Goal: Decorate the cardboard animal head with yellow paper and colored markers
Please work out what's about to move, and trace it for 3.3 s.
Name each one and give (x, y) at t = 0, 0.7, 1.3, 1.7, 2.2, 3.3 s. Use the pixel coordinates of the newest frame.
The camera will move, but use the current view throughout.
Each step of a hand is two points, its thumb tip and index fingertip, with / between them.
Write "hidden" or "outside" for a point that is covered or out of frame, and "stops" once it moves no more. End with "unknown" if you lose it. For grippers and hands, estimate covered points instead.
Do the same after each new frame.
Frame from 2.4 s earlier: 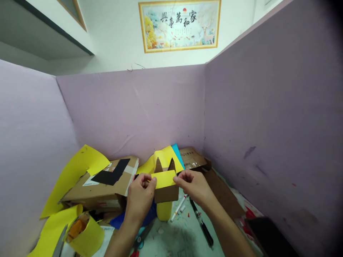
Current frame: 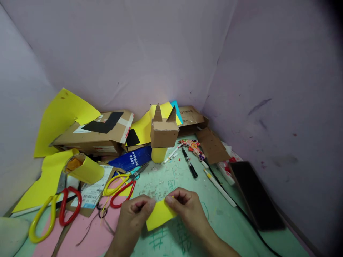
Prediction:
small yellow paper rectangle: (160, 214) (159, 201) (164, 123) (161, 129) (161, 131) (160, 132)
small yellow paper rectangle: (160, 214) (159, 200) (163, 125) (161, 130) (160, 133) (159, 133)
left hand: (156, 201)/(153, 214) (149, 194)/(142, 210) (155, 110)/(153, 117) (151, 115)/(148, 117) unknown
right hand: (163, 198)/(166, 202) (167, 194)/(170, 200) (176, 114)/(181, 119) (172, 121)/(172, 123) (173, 125)/(176, 125) (171, 123)/(175, 124)

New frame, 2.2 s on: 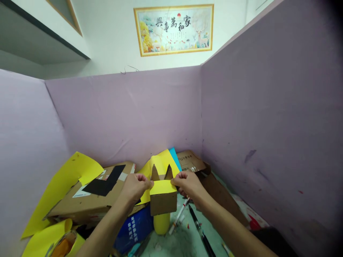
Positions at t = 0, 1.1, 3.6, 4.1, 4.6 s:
small yellow paper rectangle: (163, 187) (162, 187) outside stops
small yellow paper rectangle: (163, 187) (161, 188) outside stops
colorful patterned hot glue gun: (200, 205) (200, 205) (200, 205) (200, 205) (195, 200)

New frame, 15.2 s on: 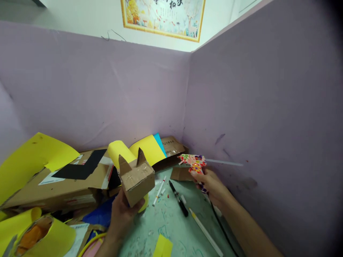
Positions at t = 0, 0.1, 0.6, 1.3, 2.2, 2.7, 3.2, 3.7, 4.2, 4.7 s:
cardboard animal model with pointed ears and yellow body: (136, 179) (138, 182) (143, 184) (146, 184) stops
small yellow paper rectangle: (165, 248) (165, 248) (165, 248) (152, 256) outside outside outside (149, 256) outside (150, 237)
small yellow paper rectangle: (160, 246) (160, 246) (160, 246) (160, 246) (160, 246) outside outside outside outside outside
colorful patterned hot glue gun: (194, 164) (188, 163) (179, 173) (168, 177) stops
left hand: (143, 197)/(136, 187) (144, 199)/(137, 190) (149, 204)/(142, 190) (150, 204)/(144, 191) (151, 203)/(144, 189) stops
right hand: (190, 170)/(190, 171) (186, 165)/(185, 166) (179, 176)/(180, 172) outside outside/(164, 251) outside (174, 254)/outside outside outside (173, 240)/(171, 245)

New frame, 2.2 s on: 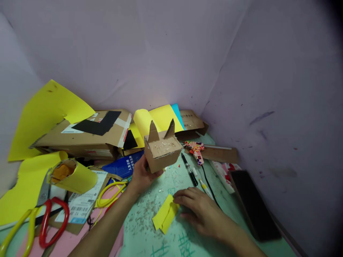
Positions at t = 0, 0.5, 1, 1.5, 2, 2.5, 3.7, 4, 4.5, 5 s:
small yellow paper rectangle: (168, 214) (168, 217) (167, 215) (167, 212) (166, 212) (175, 199) (179, 151) (173, 149) stops
right hand: (182, 214)/(172, 205) (178, 224)/(173, 211) (181, 209)/(175, 211) (179, 219)/(174, 210) (180, 218)/(171, 213) (185, 200)/(182, 203) (190, 140)/(185, 141) (188, 141)/(184, 142) (182, 141)/(181, 144) (181, 141)/(182, 145)

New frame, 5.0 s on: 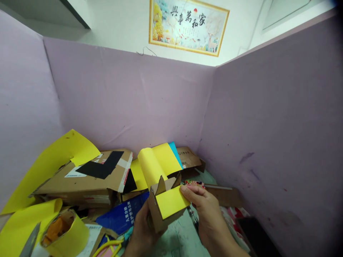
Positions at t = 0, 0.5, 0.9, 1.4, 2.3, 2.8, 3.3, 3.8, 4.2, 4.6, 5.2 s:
cardboard animal model with pointed ears and yellow body: (162, 196) (162, 197) (161, 196) (160, 196) (161, 194) (162, 198) (157, 193) (159, 189) (163, 191) (161, 192) (162, 196)
small yellow paper rectangle: (172, 202) (173, 202) (172, 200) (164, 206) (167, 198) (168, 196) (158, 184) (158, 176) (174, 186) (169, 191) (172, 191)
left hand: (169, 220)/(164, 201) (169, 222)/(165, 201) (169, 218)/(165, 199) (169, 222)/(164, 196) (166, 218)/(162, 195) (166, 218)/(164, 205) (161, 225)/(160, 199) (159, 209)/(161, 197) (164, 225)/(161, 197) (165, 222)/(163, 199) (162, 226)/(162, 200)
right hand: (181, 186)/(182, 189) (180, 186)/(183, 189) (183, 218)/(178, 203) (162, 227)/(162, 200) (160, 230)/(158, 202) (182, 210)/(182, 183) (169, 207)/(176, 179) (164, 206)/(174, 175) (165, 189)/(188, 169) (156, 200)/(175, 176) (166, 187)/(181, 172)

